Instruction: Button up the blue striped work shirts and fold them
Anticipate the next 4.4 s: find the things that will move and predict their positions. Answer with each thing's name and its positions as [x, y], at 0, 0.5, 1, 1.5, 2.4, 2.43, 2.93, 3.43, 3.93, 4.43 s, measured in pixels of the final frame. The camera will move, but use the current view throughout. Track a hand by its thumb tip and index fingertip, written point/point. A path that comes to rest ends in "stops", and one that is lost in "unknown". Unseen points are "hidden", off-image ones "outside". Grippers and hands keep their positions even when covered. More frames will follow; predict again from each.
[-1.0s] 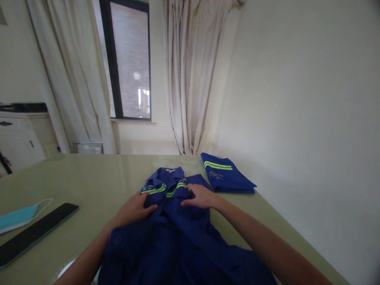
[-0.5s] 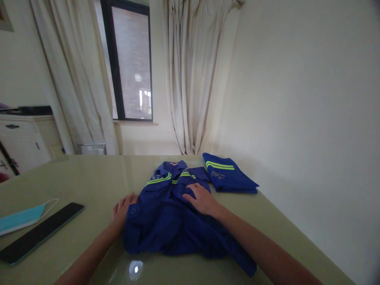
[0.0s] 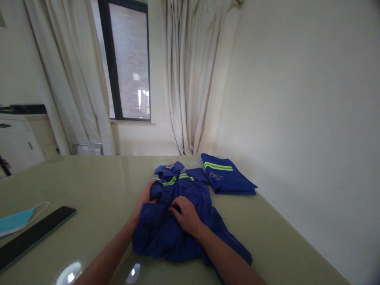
blue short-sleeved work shirt with neon stripes: [173, 210] [166, 210] [166, 215] [165, 224] [162, 188] [162, 188] [163, 201] [164, 202] [165, 202] [170, 201]
left hand: [153, 192]/[155, 176] [131, 209]/[143, 197] [136, 254]/[145, 241] [149, 275]/[150, 232] [155, 232]/[161, 220] [151, 237]/[159, 226] [157, 228]/[159, 218] [160, 209]/[159, 197] [164, 219]/[169, 204] [167, 219]/[174, 206]
right hand: [170, 210]/[170, 207] [170, 207]/[168, 203] [208, 239]/[205, 218] outside/[196, 262] [179, 198]/[182, 200] [180, 198]/[184, 201] [174, 241]/[172, 213] [163, 231]/[173, 226] [168, 194]/[168, 193] [195, 175]/[190, 177]

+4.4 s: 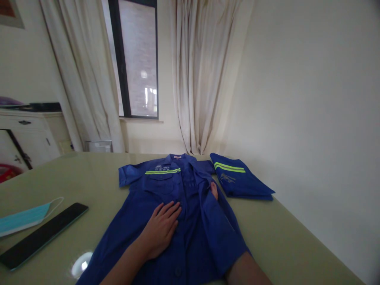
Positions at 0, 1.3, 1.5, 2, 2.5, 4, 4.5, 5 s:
blue short-sleeved work shirt with neon stripes: [180, 203] [171, 198] stops
left hand: [177, 222]/[184, 208] [170, 262]/[177, 241] [176, 255]/[178, 243] [175, 259]/[183, 251] [178, 234]/[181, 237] [180, 251]/[184, 252] [183, 255]/[187, 260] [182, 250]/[183, 219]
right hand: [206, 176]/[200, 178] [180, 250]/[181, 242] [187, 218]/[189, 227] [185, 247]/[181, 235] [188, 219]/[192, 225] [186, 242]/[192, 244] [187, 243]/[188, 247] [183, 236]/[187, 242]

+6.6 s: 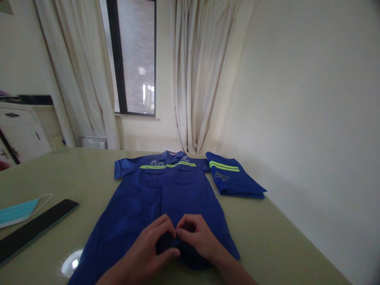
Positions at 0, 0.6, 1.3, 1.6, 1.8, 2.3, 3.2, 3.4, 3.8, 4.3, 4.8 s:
left hand: [173, 245]/[175, 241] [176, 235]/[171, 236] [172, 235]/[180, 233] [173, 245]/[182, 243] [174, 252]/[183, 256] [169, 271]/[177, 254] [162, 218]/[170, 216] [168, 217]/[173, 215] [168, 223]/[171, 223] [168, 218]/[171, 217] [168, 218]/[171, 218]
right hand: [175, 232]/[176, 234] [176, 230]/[175, 234] [176, 226]/[179, 229] [177, 230]/[179, 232] [179, 234]/[179, 237] [179, 248]/[175, 247] [170, 224]/[171, 222] [179, 213]/[180, 218] [174, 215]/[174, 219] [179, 214]/[180, 217] [175, 214]/[174, 219]

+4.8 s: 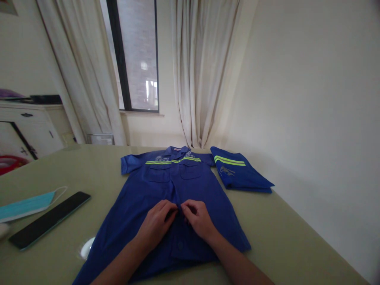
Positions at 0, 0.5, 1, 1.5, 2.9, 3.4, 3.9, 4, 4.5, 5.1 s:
left hand: [175, 211]/[177, 211] [173, 209]/[175, 212] [175, 209]/[173, 205] [175, 208]/[177, 215] [172, 196]/[178, 195] [174, 190]/[178, 190] [174, 192]/[176, 192] [173, 193]/[175, 192] [171, 191]/[175, 188] [175, 191]/[177, 189]
right hand: [181, 207]/[180, 212] [181, 212]/[178, 212] [180, 208]/[180, 210] [182, 208]/[179, 210] [182, 189]/[180, 187] [180, 190]/[180, 189] [180, 192]/[177, 191] [180, 192]/[177, 191] [177, 192]/[176, 191] [179, 190]/[179, 190]

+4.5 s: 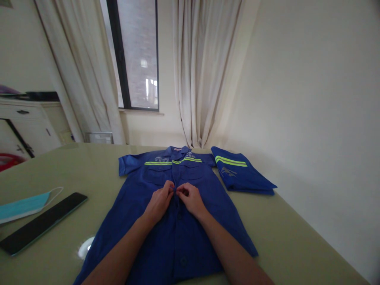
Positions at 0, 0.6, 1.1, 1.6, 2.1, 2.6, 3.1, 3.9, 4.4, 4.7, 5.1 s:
blue short-sleeved work shirt with neon stripes: [177, 196] [177, 195] [178, 195] [175, 195] [175, 207] [174, 207] [177, 207] stops
left hand: [171, 192]/[175, 189] [175, 192]/[177, 190] [176, 193]/[179, 192] [169, 189]/[171, 182] [172, 208]/[174, 194] [167, 184]/[171, 181] [174, 187]/[176, 187] [173, 183]/[175, 183] [173, 184]/[174, 181] [174, 184]/[177, 184] [175, 182]/[176, 180]
right hand: [178, 193]/[176, 193] [180, 191]/[179, 191] [180, 189]/[179, 192] [178, 189]/[178, 195] [177, 184]/[178, 183] [176, 189]/[176, 185] [179, 183]/[180, 186] [178, 182]/[176, 183] [179, 185]/[175, 183] [181, 182]/[178, 184] [179, 184]/[177, 183]

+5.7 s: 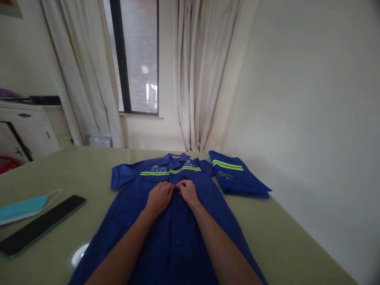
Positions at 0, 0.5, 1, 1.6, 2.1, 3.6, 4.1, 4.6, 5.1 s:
blue short-sleeved work shirt with neon stripes: [175, 212] [175, 230] [176, 226] stops
left hand: [172, 187]/[174, 190] [173, 220]/[174, 207] [174, 194]/[176, 191] [172, 193]/[176, 194] [171, 192]/[175, 192] [175, 187]/[173, 186] [173, 194]/[177, 191] stops
right hand: [179, 184]/[176, 185] [173, 194]/[180, 193] [183, 189]/[182, 192] [178, 193]/[177, 196] [177, 192]/[173, 191] [176, 190]/[174, 192] [178, 190]/[176, 193] [218, 179]/[221, 178] [224, 176]/[222, 173]

